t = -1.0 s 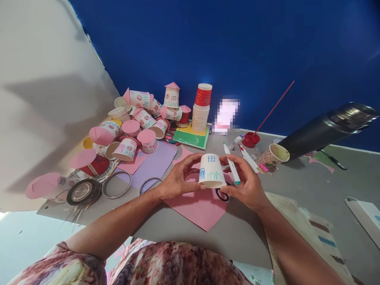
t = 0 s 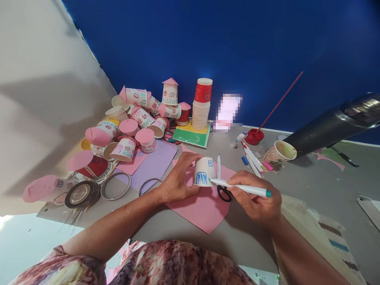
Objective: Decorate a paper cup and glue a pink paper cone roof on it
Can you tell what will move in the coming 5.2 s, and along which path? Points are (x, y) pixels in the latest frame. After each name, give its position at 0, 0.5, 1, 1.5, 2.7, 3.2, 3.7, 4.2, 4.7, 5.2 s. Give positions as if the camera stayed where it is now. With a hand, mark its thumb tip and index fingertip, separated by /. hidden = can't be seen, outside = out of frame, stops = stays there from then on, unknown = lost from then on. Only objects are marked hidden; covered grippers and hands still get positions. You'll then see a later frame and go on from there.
white paper cup with house drawings: (204, 172) (205, 171) (206, 171) (198, 160) (192, 151) (192, 150) (194, 152) (194, 154) (194, 153) (191, 147)
white marker with green end: (241, 188) (246, 185) (250, 181) (230, 162) (226, 163) stops
long red paintbrush: (280, 102) (280, 102) (280, 102) (280, 102) (280, 102) (281, 103) (282, 105) (289, 111) (285, 119) (300, 116)
left hand: (199, 184)/(207, 158) (198, 185)/(207, 159) (198, 185)/(207, 159) (195, 175)/(193, 149) (190, 158)/(184, 142) (191, 156)/(184, 141) (193, 159)/(185, 143) (192, 160)/(186, 145) (194, 159)/(186, 144) (189, 156)/(182, 137)
right hand: (233, 188)/(227, 185) (236, 184)/(231, 181) (243, 179)/(237, 180) (229, 169)/(225, 157) (285, 138)/(278, 144) unknown

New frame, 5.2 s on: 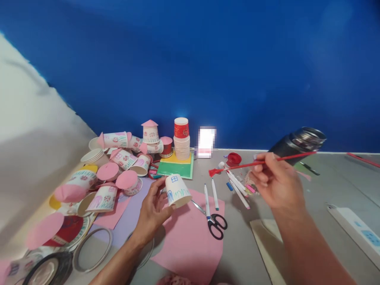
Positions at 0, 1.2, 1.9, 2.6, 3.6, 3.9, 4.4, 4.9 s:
white paper cup with house drawings: (178, 191) (187, 197) (187, 197) (188, 198) (190, 200) stops
long red paintbrush: (263, 162) (251, 180) (255, 179) (253, 179) (254, 180) (256, 180) stops
left hand: (177, 203)/(169, 180) (186, 215)/(183, 183) (186, 216)/(181, 183) (186, 217)/(183, 184) (189, 220)/(185, 186) stops
right hand: (265, 151)/(260, 160) (242, 175)/(238, 180) (244, 175)/(240, 180) stops

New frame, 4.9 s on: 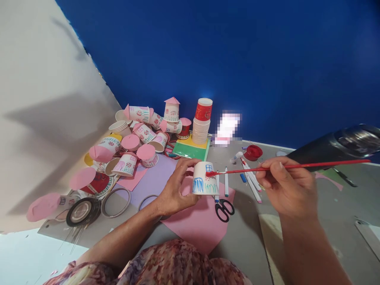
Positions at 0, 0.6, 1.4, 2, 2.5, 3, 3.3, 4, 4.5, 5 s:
long red paintbrush: (288, 167) (293, 168) (297, 167) (293, 168) (295, 166) (294, 164) (297, 165) (309, 167) (309, 169) (311, 169)
right hand: (273, 162)/(266, 166) (279, 163)/(272, 167) (284, 161)/(276, 166) (281, 161)/(271, 167) (283, 159)/(273, 165) (282, 159)/(272, 165) (283, 159)/(272, 166) (291, 161)/(278, 167) (291, 163)/(279, 168) (286, 164)/(276, 169)

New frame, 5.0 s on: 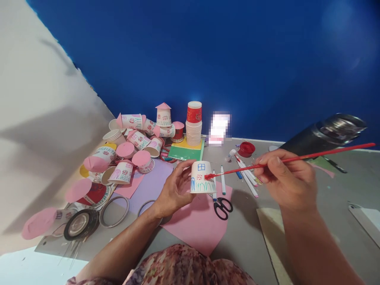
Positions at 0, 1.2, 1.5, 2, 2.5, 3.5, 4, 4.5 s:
white paper cup with house drawings: (202, 177) (203, 178) (204, 178) (203, 177) (204, 176) (208, 178) (197, 168) (198, 169)
long red paintbrush: (290, 160) (296, 162) (301, 161) (301, 160) (298, 160) (234, 185) (289, 164) (278, 164)
left hand: (200, 193)/(196, 164) (199, 196)/(198, 164) (201, 195)/(197, 164) (202, 196)/(197, 163) (201, 195)/(197, 163) (204, 199)/(202, 159) (195, 183)/(192, 153) (198, 186)/(193, 156)
right hand: (268, 157)/(261, 163) (270, 158)/(262, 165) (276, 156)/(268, 163) (276, 156)/(267, 164) (277, 156)/(267, 163) (211, 204)/(214, 160) (264, 154)/(254, 153) (256, 161)/(249, 163)

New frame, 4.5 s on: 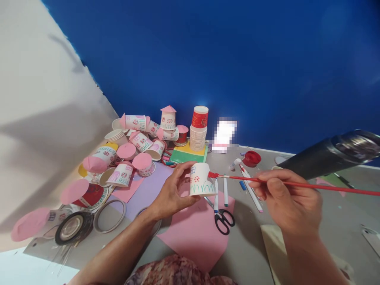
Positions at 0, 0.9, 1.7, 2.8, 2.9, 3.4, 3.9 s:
white paper cup with house drawings: (202, 179) (203, 183) (204, 184) (205, 185) stops
long red paintbrush: (294, 184) (294, 191) (299, 194) (303, 193) (303, 194) (308, 191) (306, 190)
left hand: (201, 197)/(197, 164) (203, 201)/(199, 166) (205, 202)/(201, 167) (205, 204)/(202, 168) stops
right hand: (267, 177)/(259, 179) (269, 186)/(261, 186) (270, 188)/(262, 189) (278, 188)/(268, 187) (278, 188)/(268, 188) (281, 186)/(272, 186) (276, 185)/(267, 184)

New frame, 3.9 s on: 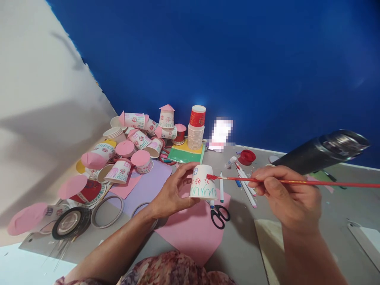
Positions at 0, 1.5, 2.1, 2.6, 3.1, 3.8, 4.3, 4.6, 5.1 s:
long red paintbrush: (293, 181) (298, 183) (305, 183) (308, 185) (307, 186) (310, 187) (309, 188) (308, 187) (300, 186)
left hand: (202, 199)/(201, 165) (202, 200)/(203, 166) (203, 200)/(202, 167) (205, 203)/(201, 167) (205, 206)/(200, 168) stops
right hand: (267, 177)/(259, 177) (266, 180)/(259, 180) (279, 178)/(269, 179) (280, 180)/(270, 180) (277, 182)/(267, 181) (280, 182)/(271, 182) (277, 182)/(269, 183) (284, 181)/(275, 183) (279, 180)/(271, 181)

